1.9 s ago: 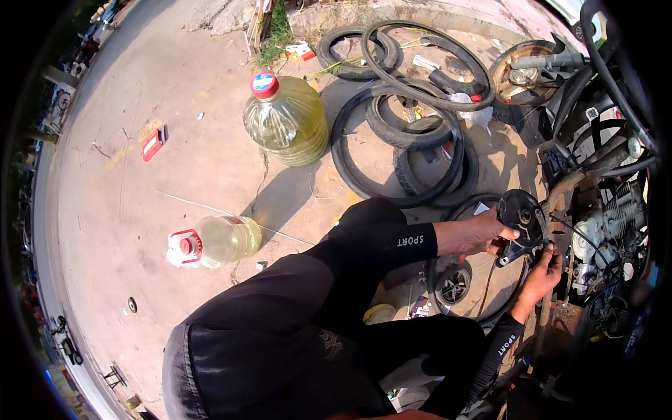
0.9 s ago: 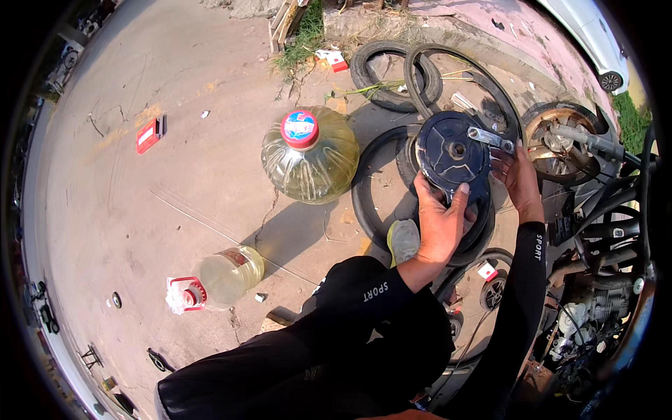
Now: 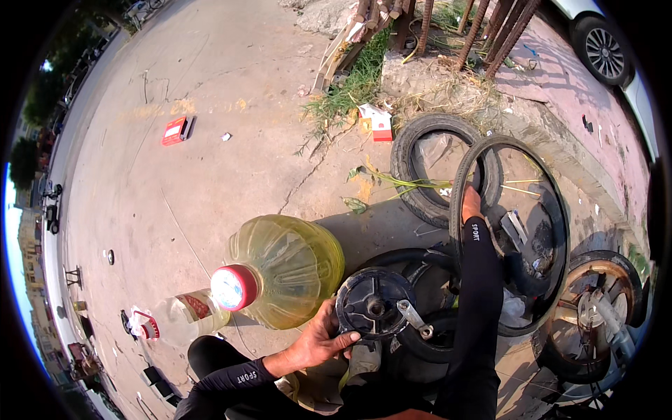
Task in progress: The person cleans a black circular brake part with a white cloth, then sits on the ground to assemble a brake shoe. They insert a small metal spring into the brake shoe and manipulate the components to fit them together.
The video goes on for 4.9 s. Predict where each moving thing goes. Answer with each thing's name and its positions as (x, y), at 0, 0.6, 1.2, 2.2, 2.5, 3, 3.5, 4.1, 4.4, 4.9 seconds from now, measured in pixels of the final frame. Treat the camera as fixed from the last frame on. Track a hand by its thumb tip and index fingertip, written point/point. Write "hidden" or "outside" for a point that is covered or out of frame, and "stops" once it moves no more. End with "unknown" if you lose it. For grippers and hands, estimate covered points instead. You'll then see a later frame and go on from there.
black circular brake plate with metal lever: (375, 304) (354, 368) hidden hidden hidden hidden hidden hidden hidden hidden
small crumpled white cloth: (447, 190) (492, 328) hidden hidden hidden hidden hidden hidden hidden hidden
left hand: (358, 335)/(350, 300) (337, 407)/(316, 366) unknown
right hand: (455, 190)/(456, 187) (488, 317)/(492, 301) outside unknown

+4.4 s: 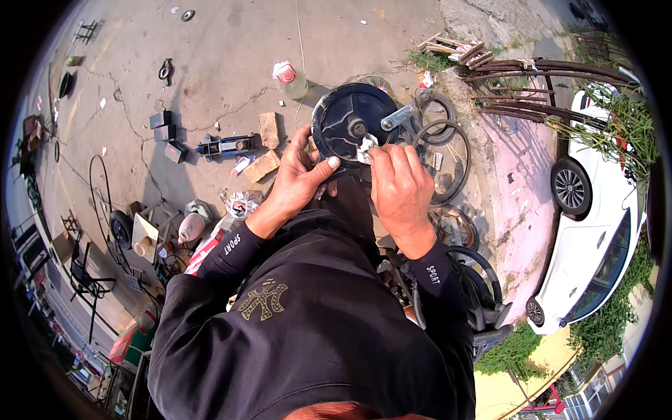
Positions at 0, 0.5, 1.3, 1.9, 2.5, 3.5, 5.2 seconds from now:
black circular brake plate with metal lever: (355, 126) (355, 128) (337, 138) (341, 131) (329, 127) (323, 91) (305, 110)
small crumpled white cloth: (368, 148) (381, 107) (356, 102) (366, 105) (369, 103) (297, 109) (322, 99)
left hand: (339, 158)/(321, 124) (340, 160)/(324, 128) (324, 159)/(325, 121) (319, 161)/(328, 127) (307, 151)/(304, 116) (306, 134)/(294, 100) (309, 145)/(284, 127)
right hand: (378, 158)/(378, 149) (390, 119)/(391, 111) (361, 118)/(362, 110) (360, 121)/(362, 112) (376, 107)/(377, 100) (310, 118)/(307, 107) (334, 124)/(326, 112)

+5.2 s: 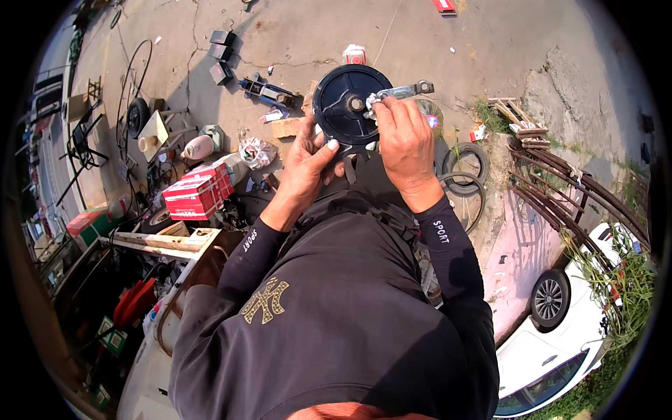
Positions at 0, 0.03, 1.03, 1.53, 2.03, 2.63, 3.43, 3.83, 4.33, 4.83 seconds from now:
black circular brake plate with metal lever: (353, 105) (353, 102) (375, 111) (370, 107) (377, 113) (366, 97) (371, 106) (374, 108) (362, 108) (366, 128)
small crumpled white cloth: (373, 105) (375, 103) (402, 124) (379, 131) (415, 113) (365, 109) (379, 109) (381, 116) (384, 104) (397, 89)
left hand: (338, 140)/(326, 110) (339, 138)/(326, 109) (357, 146)/(343, 113) (353, 144)/(337, 114) (356, 146)/(345, 116) (350, 132)/(330, 99) (355, 135)/(341, 97) (356, 142)/(352, 105) (346, 140)/(342, 111) (342, 157)/(339, 135)
right hand: (371, 133)/(369, 119) (375, 128)/(373, 114) (413, 130)/(414, 119) (395, 136)/(394, 124) (419, 127)/(423, 118) (364, 125)/(368, 119) (386, 124)/(384, 113) (389, 116)/(391, 105) (388, 114)/(386, 103) (412, 120)/(403, 102)

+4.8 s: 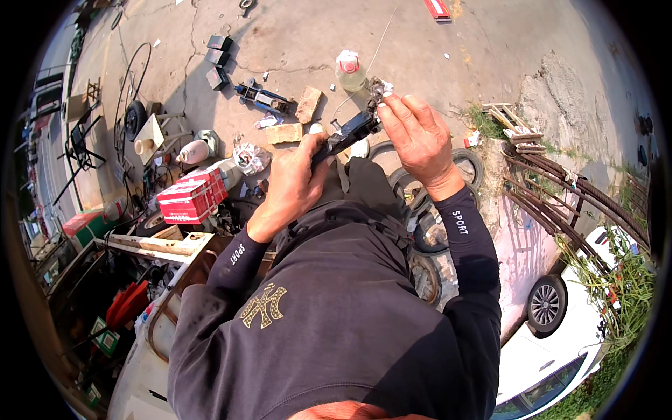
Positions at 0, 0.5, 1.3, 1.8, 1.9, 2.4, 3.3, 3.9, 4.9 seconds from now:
black circular brake plate with metal lever: (352, 131) (349, 141) (337, 104) (338, 107) (336, 105) (344, 103) (347, 124) (344, 126) (356, 147)
small crumpled white cloth: (382, 91) (388, 109) (414, 121) (375, 107) (373, 105) (328, 142) (328, 130) (328, 129) (359, 107)
left hand: (328, 160)/(324, 138) (324, 166)/(321, 145) (311, 134)/(318, 128) (322, 136)/(327, 133) (319, 131)/(325, 129) (313, 129)/(327, 126) (338, 159)/(335, 146) (335, 161)/(329, 146) (346, 176)/(344, 160)
right hand: (398, 123)/(388, 105) (395, 137)/(387, 123) (423, 129)/(424, 116) (383, 112)/(380, 104) (382, 108)/(380, 99) (342, 143)/(339, 135) (342, 132)/(340, 124) (340, 129)/(341, 124) (363, 118)/(362, 111)

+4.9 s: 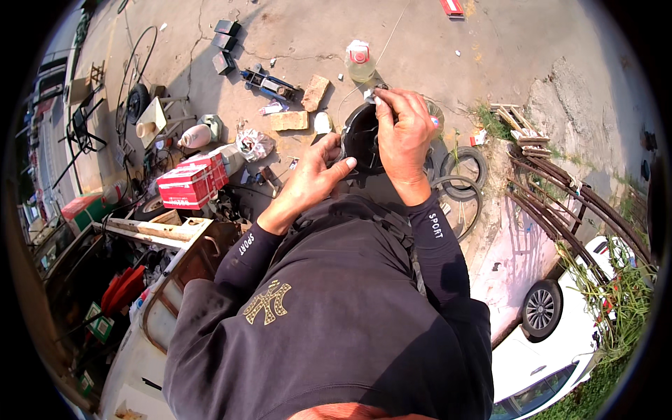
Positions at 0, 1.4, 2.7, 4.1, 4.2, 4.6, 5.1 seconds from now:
black circular brake plate with metal lever: (366, 136) (368, 111) (377, 111) (359, 111) (360, 118) (359, 126) (349, 128)
small crumpled white cloth: (372, 96) (424, 117) (368, 110) (384, 89) (400, 70) (397, 79) (375, 124)
left hand: (355, 166)/(353, 150) (343, 134)/(343, 121) (358, 143)/(357, 131) (338, 142)/(337, 124) (337, 147)/(336, 128) (332, 153)/(333, 136) (323, 152)/(326, 136)
right hand: (376, 107)/(375, 100) (419, 122)/(423, 113) (372, 132)/(371, 114) (394, 92)/(396, 86) (402, 78)/(404, 74) (403, 90)/(404, 84) (388, 128)/(387, 121)

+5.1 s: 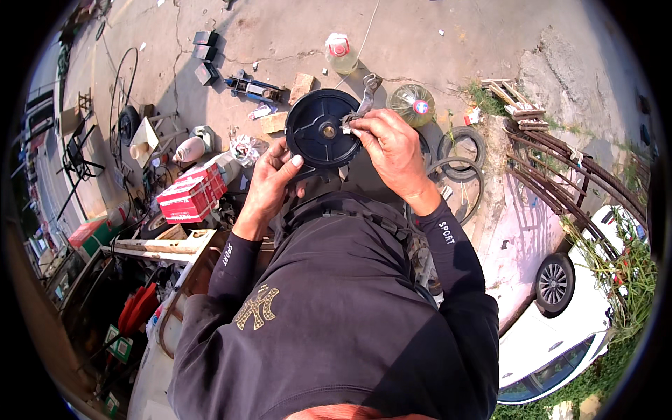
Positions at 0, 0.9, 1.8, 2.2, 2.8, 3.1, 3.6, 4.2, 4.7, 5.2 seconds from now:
black circular brake plate with metal lever: (326, 129) (337, 143) (348, 149) (248, 166) (238, 182) (234, 172) (243, 166) (199, 89) (163, 70) (147, 51)
small crumpled white cloth: (350, 123) (384, 97) (416, 110) (417, 109) (417, 108) (417, 107) (352, 7) outside hidden hidden
left hand: (302, 158)/(305, 140) (307, 168)/(313, 148) (304, 173)/(318, 164) (241, 186)/(236, 176) (238, 195)/(233, 193) (241, 181)/(236, 182) (240, 174)/(241, 180) (197, 97)/(198, 103) (164, 69)/(167, 75) (146, 47)/(150, 49)
right hand: (364, 126)/(361, 118) (392, 100)/(393, 89) (422, 111)/(421, 104) (468, 252)/(478, 251) (393, 80)/(393, 65) (414, 103)/(416, 104) (342, 8)/(348, 12) outside outside outside

